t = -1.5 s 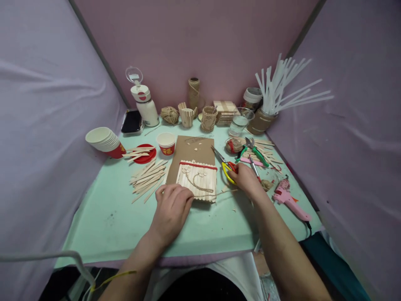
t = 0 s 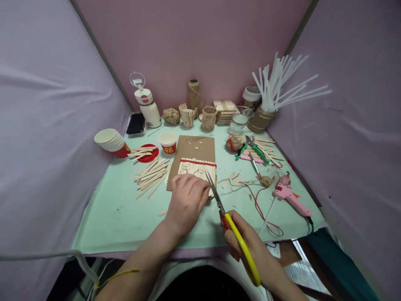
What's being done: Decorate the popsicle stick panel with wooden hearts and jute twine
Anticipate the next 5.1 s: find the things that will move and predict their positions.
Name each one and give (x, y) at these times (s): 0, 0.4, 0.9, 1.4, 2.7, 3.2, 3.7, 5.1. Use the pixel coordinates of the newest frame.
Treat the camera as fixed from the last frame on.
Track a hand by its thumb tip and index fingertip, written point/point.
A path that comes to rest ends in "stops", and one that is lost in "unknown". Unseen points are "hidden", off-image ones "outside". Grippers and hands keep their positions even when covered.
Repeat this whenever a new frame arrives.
scissors with yellow and red handles: (226, 219) (234, 218) (242, 216) (231, 172) stops
short piece of jute twine: hidden hidden (227, 183) hidden (193, 183) (189, 181) (192, 182) (192, 183)
left hand: (208, 186)/(209, 190) (217, 184)/(218, 187) (228, 181)/(228, 183) (196, 180)/(197, 182) (193, 182)/(193, 182) (178, 195)/(184, 189) (192, 198)/(192, 183) (200, 203)/(194, 186)
right hand: (220, 226)/(227, 234) (229, 222)/(234, 232) (238, 218)/(243, 235) (233, 179)/(237, 178) (197, 191)/(194, 185) (196, 193)/(194, 185) (197, 192)/(194, 184) (202, 193)/(195, 185)

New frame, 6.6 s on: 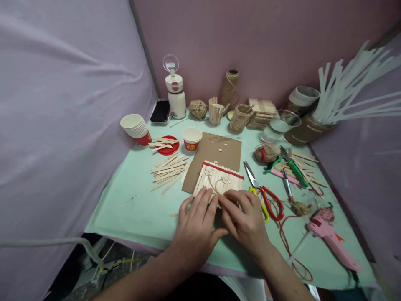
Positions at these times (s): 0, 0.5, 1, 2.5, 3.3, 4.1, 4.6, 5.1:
short piece of jute twine: (216, 193) (216, 193) (214, 193) (212, 190) (213, 191) (213, 189) (211, 190) (205, 188)
left hand: (231, 227)/(218, 197) (232, 229)/(217, 197) (232, 228)/(215, 196) (205, 187)/(206, 190) (206, 190)/(209, 189) (208, 186)/(208, 187) (211, 204)/(211, 190) (211, 209)/(210, 189)

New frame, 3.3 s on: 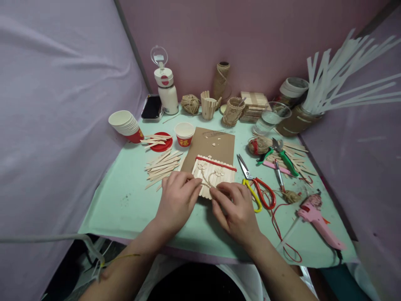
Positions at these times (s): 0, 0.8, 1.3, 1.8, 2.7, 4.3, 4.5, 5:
pink hot glue gun: (315, 217) (315, 217) (315, 217) (315, 217) (315, 217) (315, 213) (337, 221) (309, 235)
short piece of jute twine: (206, 185) (206, 183) (204, 184) (198, 182) (198, 182) (208, 182) (207, 183) (204, 189)
left hand: (199, 185)/(202, 183) (201, 180)/(201, 181) (205, 198)/(204, 184) (205, 203)/(203, 184) (206, 205)/(203, 184) (202, 180)/(204, 182) (201, 182)/(203, 184) (198, 186)/(201, 189)
right hand: (216, 199)/(210, 190) (215, 199)/(210, 190) (215, 200)/(210, 189) (215, 200)/(211, 189) (215, 200)/(210, 190) (310, 215)/(314, 212) (330, 222)/(331, 221) (302, 241)/(281, 237)

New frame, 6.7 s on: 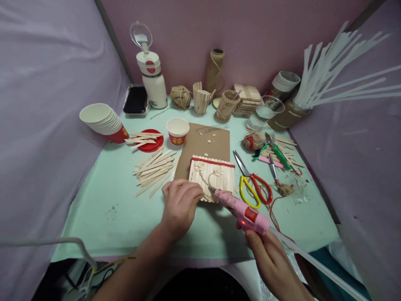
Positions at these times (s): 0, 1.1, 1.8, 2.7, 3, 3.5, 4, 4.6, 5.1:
pink hot glue gun: (245, 215) (248, 217) (259, 226) (318, 213) (317, 217) stops
short piece of jute twine: (207, 196) (207, 196) (207, 195) (211, 187) (213, 188) (214, 188) (210, 186) (204, 187) (202, 187)
left hand: (199, 191)/(203, 195) (201, 192)/(203, 195) (200, 192)/(203, 195) (208, 185)/(208, 187) (209, 185)/(209, 187) (208, 186)/(208, 188) (205, 188)/(206, 184) (193, 194)/(199, 188) (192, 195)/(198, 187)
right hand: (246, 231)/(236, 223) (249, 231)/(239, 227) (261, 243)/(248, 229) (308, 214)/(309, 209) (311, 212)/(320, 204) (223, 205)/(217, 193) (216, 202)/(211, 190) stops

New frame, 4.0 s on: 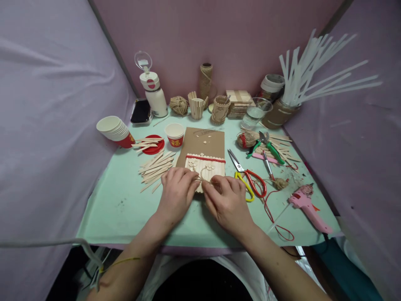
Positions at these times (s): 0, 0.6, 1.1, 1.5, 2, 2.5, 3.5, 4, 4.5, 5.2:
pink hot glue gun: (305, 205) (305, 205) (305, 205) (305, 205) (305, 205) (305, 205) (324, 206) (334, 206) (257, 214) (221, 203)
short piece of jute twine: (201, 179) (196, 180) stops
left hand: (197, 180)/(198, 177) (187, 186)/(192, 181) (186, 187)/(191, 180) (186, 188)/(190, 178) (187, 193)/(190, 181) (189, 194)/(190, 181) (188, 188)/(183, 176) (185, 180)/(187, 181) (187, 177)/(189, 181) (187, 176)/(190, 178)
right hand: (207, 193)/(203, 183) (206, 192)/(201, 183) (205, 193)/(200, 184) (198, 193)/(195, 182) stops

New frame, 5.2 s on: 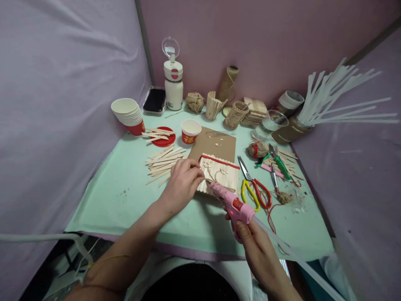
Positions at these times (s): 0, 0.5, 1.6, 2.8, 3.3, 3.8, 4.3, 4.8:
pink hot glue gun: (236, 208) (235, 206) (233, 206) (250, 213) (286, 220) (314, 225) stops
left hand: (201, 175)/(204, 178) (201, 176)/(204, 178) (202, 176)/(203, 178) (200, 177)/(202, 179) (197, 178)/(203, 176) (207, 195)/(200, 160) (205, 194)/(199, 162) (205, 193)/(200, 164)
right hand: (235, 221)/(226, 208) (234, 219)/(225, 214) (234, 218)/(225, 215) (249, 225)/(237, 217) unknown

